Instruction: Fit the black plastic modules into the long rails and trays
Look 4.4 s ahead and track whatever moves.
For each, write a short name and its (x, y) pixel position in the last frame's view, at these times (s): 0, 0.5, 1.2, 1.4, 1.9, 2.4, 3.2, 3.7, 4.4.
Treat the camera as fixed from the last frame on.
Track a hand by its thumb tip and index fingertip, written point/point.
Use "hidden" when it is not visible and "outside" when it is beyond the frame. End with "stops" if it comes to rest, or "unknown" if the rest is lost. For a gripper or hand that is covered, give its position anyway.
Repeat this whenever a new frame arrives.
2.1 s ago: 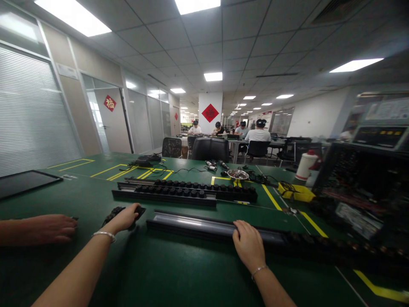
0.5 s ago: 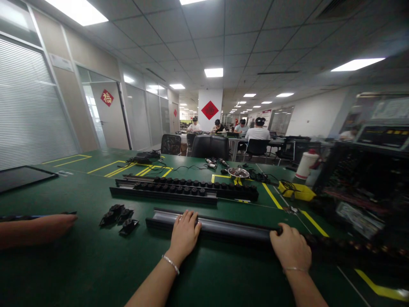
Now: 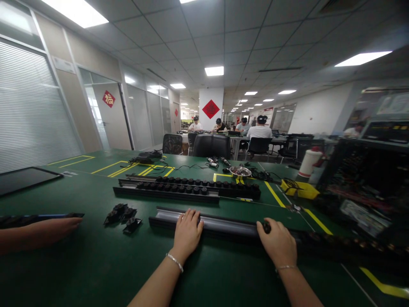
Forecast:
black plastic roller module: (267, 227) (252, 228) (231, 224) (231, 224) (223, 223) (204, 221) (170, 214) (157, 213) (141, 211)
left hand: (202, 222)/(201, 213) (202, 222)/(203, 214) (231, 231)/(227, 218) (231, 227)/(230, 217) (224, 226)/(223, 218) (204, 223)/(204, 215) (167, 215)/(170, 209) (154, 212)/(157, 206) (141, 211)/(142, 206)
right hand: (261, 223)/(265, 221) (258, 222)/(258, 230) (240, 228)/(233, 227) (244, 227)/(239, 223) stops

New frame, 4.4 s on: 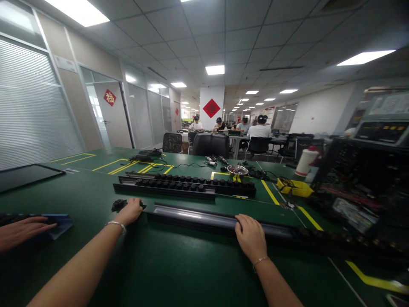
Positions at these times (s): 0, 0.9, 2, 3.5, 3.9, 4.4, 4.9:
black plastic roller module: hidden (298, 233) (294, 230) (256, 224) (248, 223) (246, 223) (242, 222)
left hand: (140, 207)/(141, 202) (185, 215)/(186, 207) (195, 219)/(195, 210) (195, 219)/(196, 209) (195, 219)/(195, 210) (195, 219)/(195, 210) (201, 220)/(201, 211)
right hand: (239, 223)/(235, 217) (293, 227)/(302, 222) (289, 226)/(296, 226) (252, 221)/(257, 219) (244, 221)/(249, 218) (242, 221)/(246, 218) (238, 221)/(242, 218)

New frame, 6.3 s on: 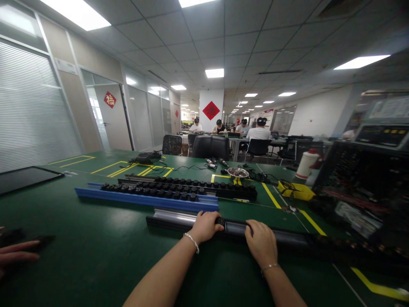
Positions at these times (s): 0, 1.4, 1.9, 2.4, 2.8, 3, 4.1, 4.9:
black plastic roller module: (220, 223) (195, 219) (185, 217) (172, 214) (164, 213) (159, 212) (130, 213) (128, 215)
left hand: (223, 228)/(221, 220) (193, 221)/(196, 213) (182, 220)/(186, 212) (168, 217)/(173, 209) (161, 216)/(166, 208) (157, 215)/(161, 206) (130, 214)/(130, 209) (205, 229)/(204, 217)
right hand: (248, 227)/(247, 222) (249, 227)/(247, 222) (249, 228)/(247, 223) (249, 228)/(247, 222) (249, 227)/(247, 222) (249, 227)/(247, 223) (250, 227)/(248, 222) (306, 232)/(323, 231)

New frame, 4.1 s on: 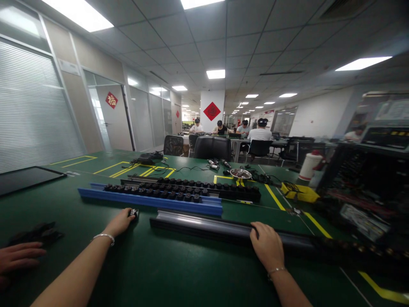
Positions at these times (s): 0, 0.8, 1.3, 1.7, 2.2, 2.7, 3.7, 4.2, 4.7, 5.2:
black plastic roller module: hidden (318, 242) (323, 243) (316, 241) (300, 237) (283, 234) (256, 229) (247, 229) (239, 227) (234, 226)
left hand: (133, 215)/(133, 210) (209, 231)/(207, 219) (208, 231)/(208, 220) (208, 231)/(208, 220) (208, 231)/(208, 221) (208, 231)/(208, 221) (212, 230)/(209, 217) (235, 233)/(230, 221) (237, 231)/(233, 219) (236, 231)/(233, 223)
right hand: (254, 229)/(252, 224) (312, 235)/(329, 234) (317, 239)/(326, 237) (310, 236)/(317, 237) (293, 232)/(301, 232) (277, 230)/(284, 228) (251, 227)/(257, 224) (244, 227)/(249, 223) (240, 228)/(243, 224) (253, 229)/(249, 222)

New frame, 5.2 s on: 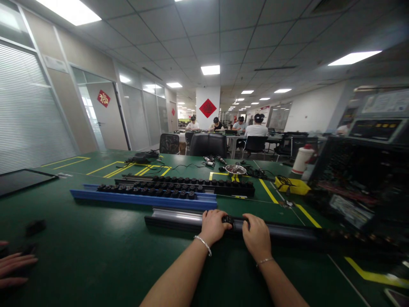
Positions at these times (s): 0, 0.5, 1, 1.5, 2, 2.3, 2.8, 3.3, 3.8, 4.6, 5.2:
black plastic roller module: (228, 221) (220, 220) (209, 218) (200, 217) (199, 218) (197, 217) (187, 215) (170, 212) (154, 210) (125, 221) (124, 220)
left hand: (231, 225)/(228, 217) (221, 224)/(220, 216) (208, 221)/(209, 214) (198, 220)/(199, 213) (198, 222)/(199, 212) (195, 220)/(198, 213) (185, 216)/(186, 209) (167, 212)/(168, 204) (152, 209)/(152, 202) (139, 209)/(136, 201) (198, 224)/(197, 213)
right hand: (246, 222)/(243, 216) (247, 224)/(244, 218) (247, 224)/(244, 218) (247, 224)/(243, 218) (247, 223)/(243, 218) (246, 223)/(243, 217) (247, 223)/(243, 218) (247, 224)/(243, 217) (247, 224)/(243, 218) (261, 220)/(259, 212) (320, 232)/(328, 228)

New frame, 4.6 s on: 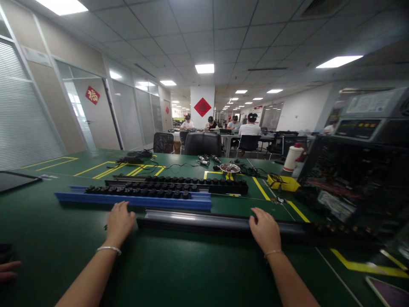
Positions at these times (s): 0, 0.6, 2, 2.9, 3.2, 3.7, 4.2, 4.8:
black plastic roller module: hidden (313, 228) (241, 221) (229, 218) (224, 219) (208, 218) (185, 215) (156, 212)
left hand: (131, 210)/(128, 202) (192, 223)/(191, 212) (192, 222)/(191, 212) (230, 221)/(227, 217) (228, 223)/(224, 216) (209, 220)/(209, 213) (182, 218)/(185, 212) (153, 215)/(157, 208)
right hand: (254, 217)/(252, 210) (308, 226)/(315, 222) (238, 219)/(238, 215) (233, 216)/(230, 211) (241, 220)/(239, 213) stops

